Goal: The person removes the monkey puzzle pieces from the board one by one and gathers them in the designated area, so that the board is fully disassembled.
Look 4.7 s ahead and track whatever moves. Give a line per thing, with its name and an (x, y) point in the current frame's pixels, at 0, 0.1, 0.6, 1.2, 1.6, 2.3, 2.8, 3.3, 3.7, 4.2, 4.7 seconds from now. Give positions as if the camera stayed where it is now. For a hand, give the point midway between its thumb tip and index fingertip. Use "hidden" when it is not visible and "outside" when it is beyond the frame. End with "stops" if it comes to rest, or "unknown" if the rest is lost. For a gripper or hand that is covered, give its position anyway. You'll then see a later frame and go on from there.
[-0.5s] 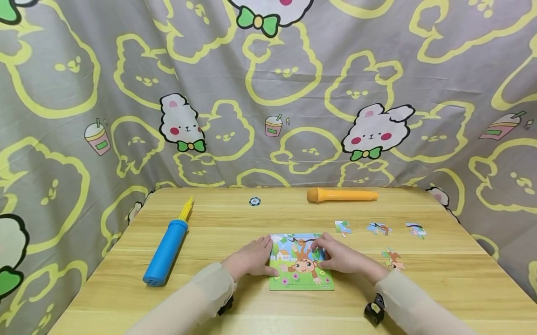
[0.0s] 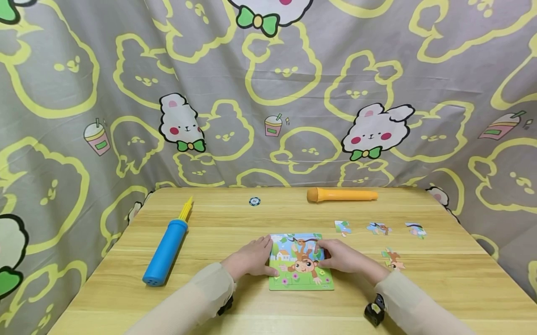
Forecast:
blue and green puzzle piece with monkey ear: (316, 256) (316, 256) (316, 256) (316, 257) (325, 249) (419, 248) (436, 260) stops
right hand: (318, 263) (318, 263) (319, 267) (320, 264) (336, 245) (427, 244) (443, 253) (441, 252) (438, 248) (389, 232) (319, 257)

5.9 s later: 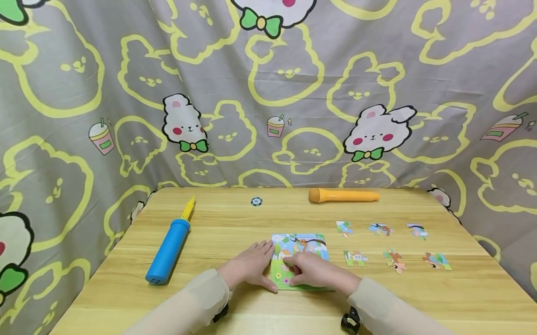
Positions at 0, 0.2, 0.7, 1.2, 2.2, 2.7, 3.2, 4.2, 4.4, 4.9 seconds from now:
green corner puzzle piece with yellow and pink flowers: (284, 275) (284, 276) (284, 273) (285, 273) (342, 280) (366, 300) (374, 308) stops
right hand: (286, 278) (286, 280) (286, 273) (289, 267) (350, 277) (374, 296) (381, 303) (345, 275) (331, 275) (312, 277)

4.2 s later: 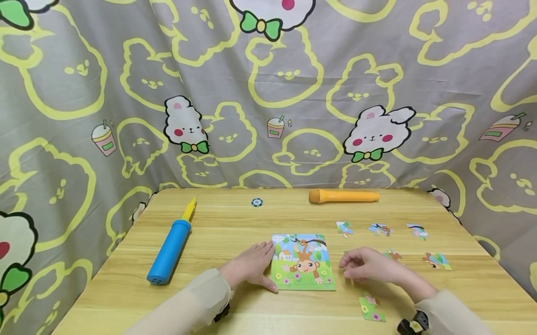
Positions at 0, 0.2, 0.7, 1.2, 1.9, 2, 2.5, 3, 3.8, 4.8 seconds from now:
green puzzle piece with pink flower and monkey chin: (304, 276) (304, 276) (304, 276) (304, 276) (303, 276) (303, 276) (303, 274) (303, 273) (353, 267) (413, 307)
right hand: (345, 274) (331, 274) (312, 276) (309, 274) (310, 277) (310, 276) (310, 271) (312, 273) (364, 264) (425, 300)

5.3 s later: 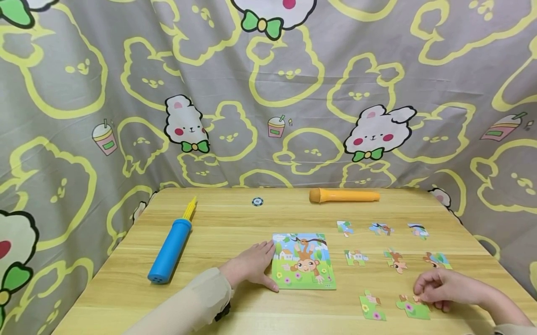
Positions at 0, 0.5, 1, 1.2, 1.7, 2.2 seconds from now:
right hand: (427, 299) (399, 275) (343, 263) (331, 265) (320, 271) unknown

